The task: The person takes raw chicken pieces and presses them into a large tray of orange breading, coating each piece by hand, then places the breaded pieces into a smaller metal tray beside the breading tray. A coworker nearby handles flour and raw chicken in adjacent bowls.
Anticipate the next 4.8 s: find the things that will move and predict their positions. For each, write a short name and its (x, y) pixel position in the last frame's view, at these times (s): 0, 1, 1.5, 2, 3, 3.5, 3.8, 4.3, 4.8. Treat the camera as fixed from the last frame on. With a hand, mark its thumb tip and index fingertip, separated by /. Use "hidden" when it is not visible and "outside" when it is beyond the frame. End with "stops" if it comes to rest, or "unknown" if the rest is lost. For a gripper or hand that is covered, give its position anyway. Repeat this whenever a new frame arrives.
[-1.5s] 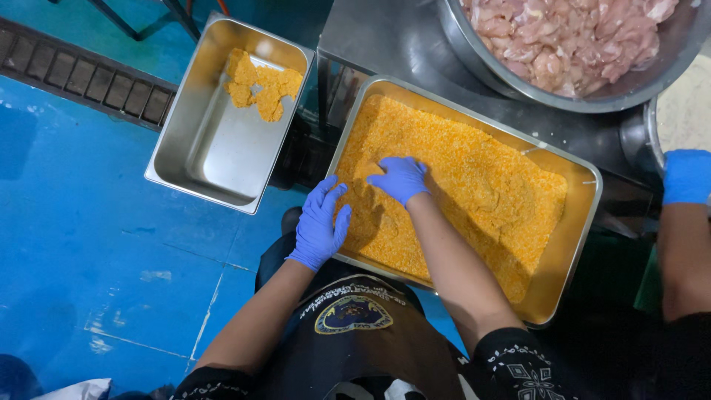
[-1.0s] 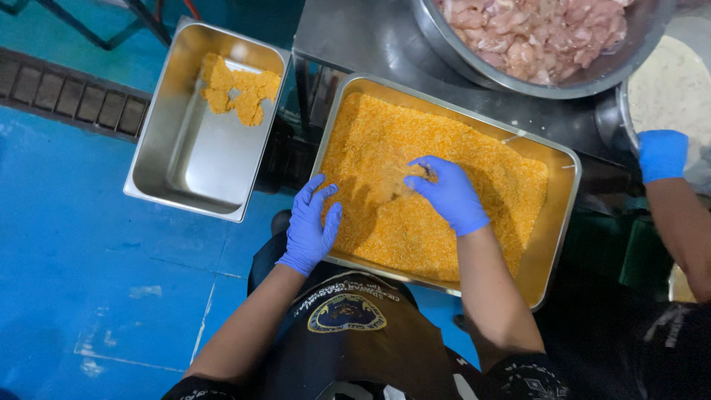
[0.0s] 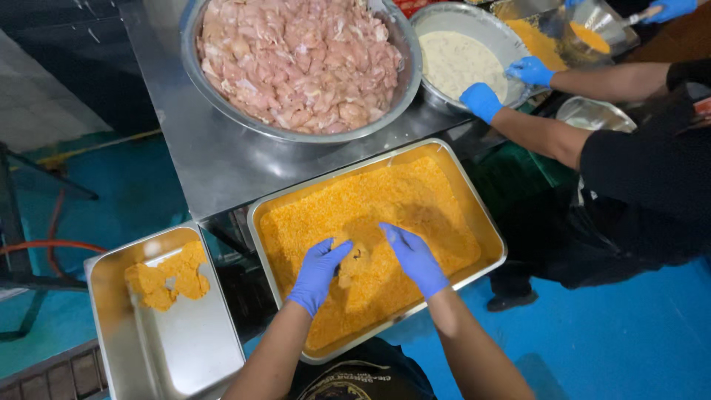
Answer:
breaded chicken piece: (358, 258) (183, 370) (157, 330) stops
small breaded chicken piece: hidden hidden hidden hidden hidden (350, 241) (345, 269) (332, 252) (333, 249)
left hand: (348, 246)/(351, 244) (151, 355)/(169, 343) (157, 346)/(166, 343) (250, 289)/(261, 282) (297, 298)/(287, 281) (302, 295)/(293, 280) stops
right hand: (388, 234)/(382, 228) (375, 302)/(380, 296) (369, 312)/(370, 304) (369, 299)/(369, 287) (391, 214)/(377, 199) (364, 241)/(352, 231) (350, 247)/(336, 253) (343, 244)/(333, 238) (344, 232)/(337, 229)

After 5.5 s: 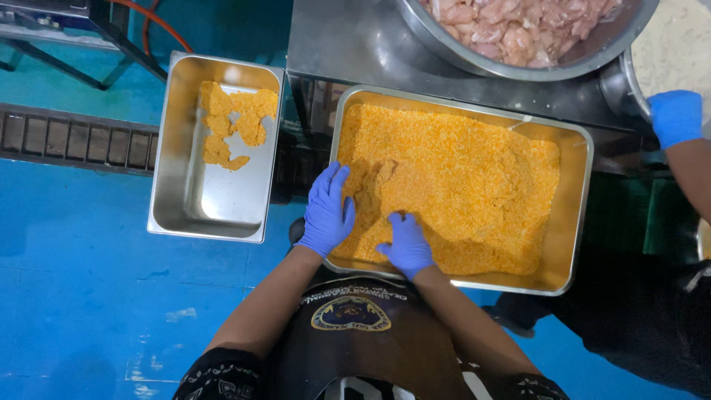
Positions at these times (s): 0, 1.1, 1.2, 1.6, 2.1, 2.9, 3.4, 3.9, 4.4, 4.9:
small breaded chicken piece: (389, 178) (387, 177) (387, 177) (383, 177) (382, 184) (395, 168) (391, 173) (396, 173) (402, 173) (395, 170)
right hand: (380, 245)/(390, 218) (357, 197)/(382, 157) (357, 200)/(381, 161) (359, 199)/(362, 162) (363, 205)/(363, 175) (409, 172)/(419, 151) (362, 209)/(370, 178) (365, 250)/(379, 227) (391, 172)/(388, 173) (371, 198)/(383, 158)

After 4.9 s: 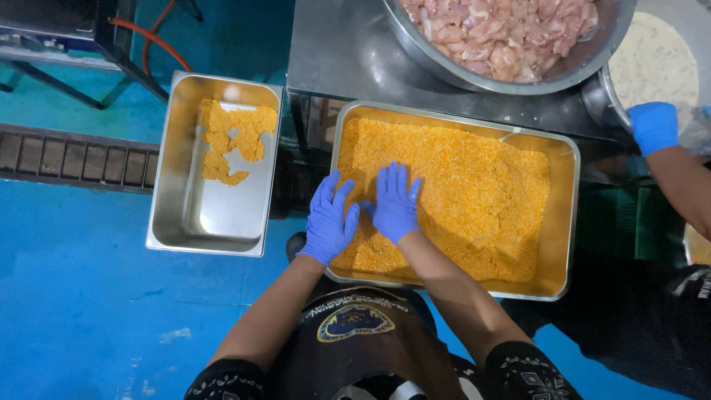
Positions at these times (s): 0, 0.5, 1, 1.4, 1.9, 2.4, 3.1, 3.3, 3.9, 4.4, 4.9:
small breaded chicken piece: (391, 181) (389, 185) (396, 179) (411, 182) (412, 171) (260, 181) (245, 180) stops
left hand: (355, 209)/(348, 182) (357, 209)/(350, 184) (359, 208)/(351, 182) (359, 207)/(351, 180) (317, 216)/(306, 194) (234, 266)/(217, 255) (258, 245)/(252, 232) (295, 224)/(294, 207) (354, 231)/(359, 214) (354, 227)/(359, 207) (356, 227)/(361, 207)
right hand: (368, 210)/(379, 171) (364, 216)/(368, 200) (390, 188)/(399, 177) (414, 188)/(421, 177) (420, 175)/(417, 156) (247, 182)/(248, 173) (298, 186)/(303, 179) (374, 209)/(381, 206) (452, 258)/(479, 243) (468, 247)/(476, 240) (479, 245)/(497, 234)

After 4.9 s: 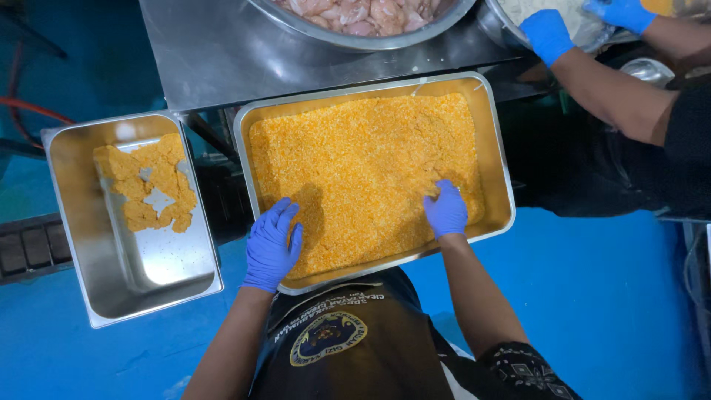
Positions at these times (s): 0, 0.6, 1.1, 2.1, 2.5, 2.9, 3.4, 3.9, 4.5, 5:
wide breaded chicken piece: (431, 184) (424, 179) (325, 184) (309, 182) (311, 179) (304, 184) (308, 182) (316, 186) (319, 191) (317, 185)
left hand: (299, 227)/(295, 206) (300, 226)/(296, 207) (299, 226)/(296, 209) (301, 227)/(297, 208) (291, 226)/(287, 206) (292, 226)/(283, 203) (294, 225)/(284, 200) (293, 223)/(282, 198) (291, 223)/(284, 204) (293, 224)/(286, 203)
right hand: (426, 196)/(438, 180) (432, 190)/(434, 179) (357, 188)/(354, 171) (315, 228)/(313, 183) (302, 207)/(303, 174) (295, 222)/(285, 187) (298, 220)/(292, 179) (315, 194)/(311, 166) (334, 193)/(332, 170) (307, 217)/(301, 181)

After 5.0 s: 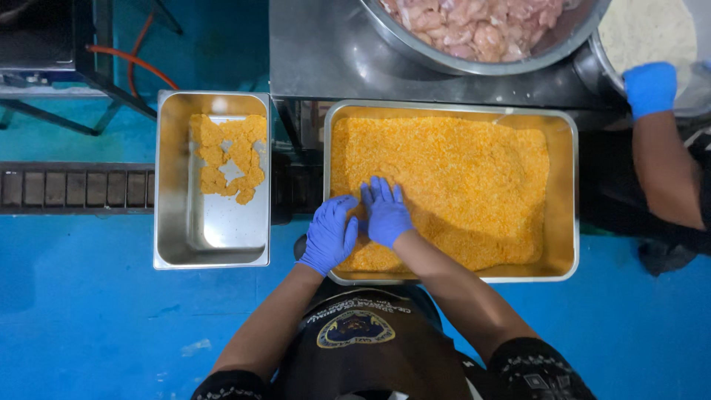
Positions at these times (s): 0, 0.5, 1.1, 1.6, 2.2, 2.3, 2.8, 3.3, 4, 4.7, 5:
wide breaded chicken piece: (380, 191) (384, 189) (380, 187) (404, 193) (357, 184) (334, 181) (398, 192) (385, 218) (398, 194) (372, 213) (381, 213)
left hand: (354, 221)/(354, 200) (353, 221)/(352, 198) (355, 220)/(355, 200) (355, 218)/(356, 199) (304, 245)/(303, 235) (292, 246)/(291, 236) (309, 245)/(310, 236) (376, 247)/(371, 216) (361, 210)/(358, 192) (357, 217)/(344, 209) (351, 204)/(367, 206)
right hand: (363, 219)/(365, 184) (360, 207)/(377, 171) (367, 190)/(384, 186) (412, 197)/(421, 186) (368, 179)/(344, 167) (332, 172)/(317, 158) (420, 197)/(420, 201) (388, 223)/(399, 204) (396, 187)/(395, 179) (374, 224)/(381, 208) (382, 213)/(381, 202)

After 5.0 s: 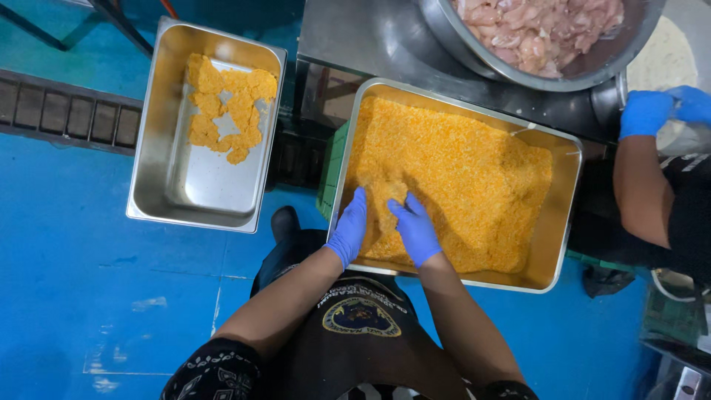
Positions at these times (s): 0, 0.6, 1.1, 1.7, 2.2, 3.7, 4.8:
wide breaded chicken piece: (384, 201) (388, 184) (397, 180) (391, 169) (393, 164) (390, 188) (470, 161)
left hand: (360, 187)/(372, 192) (375, 220)/(358, 205) (373, 211)/(370, 186) (372, 209)/(363, 171) (374, 207)/(364, 171) (366, 206)/(359, 172) (369, 222)/(369, 198)
right hand: (390, 202)/(388, 190) (382, 223)/(397, 213) (373, 193)/(399, 159) (364, 192)/(380, 153) (389, 172)/(396, 171) (382, 211)/(389, 180) (471, 170)/(477, 177)

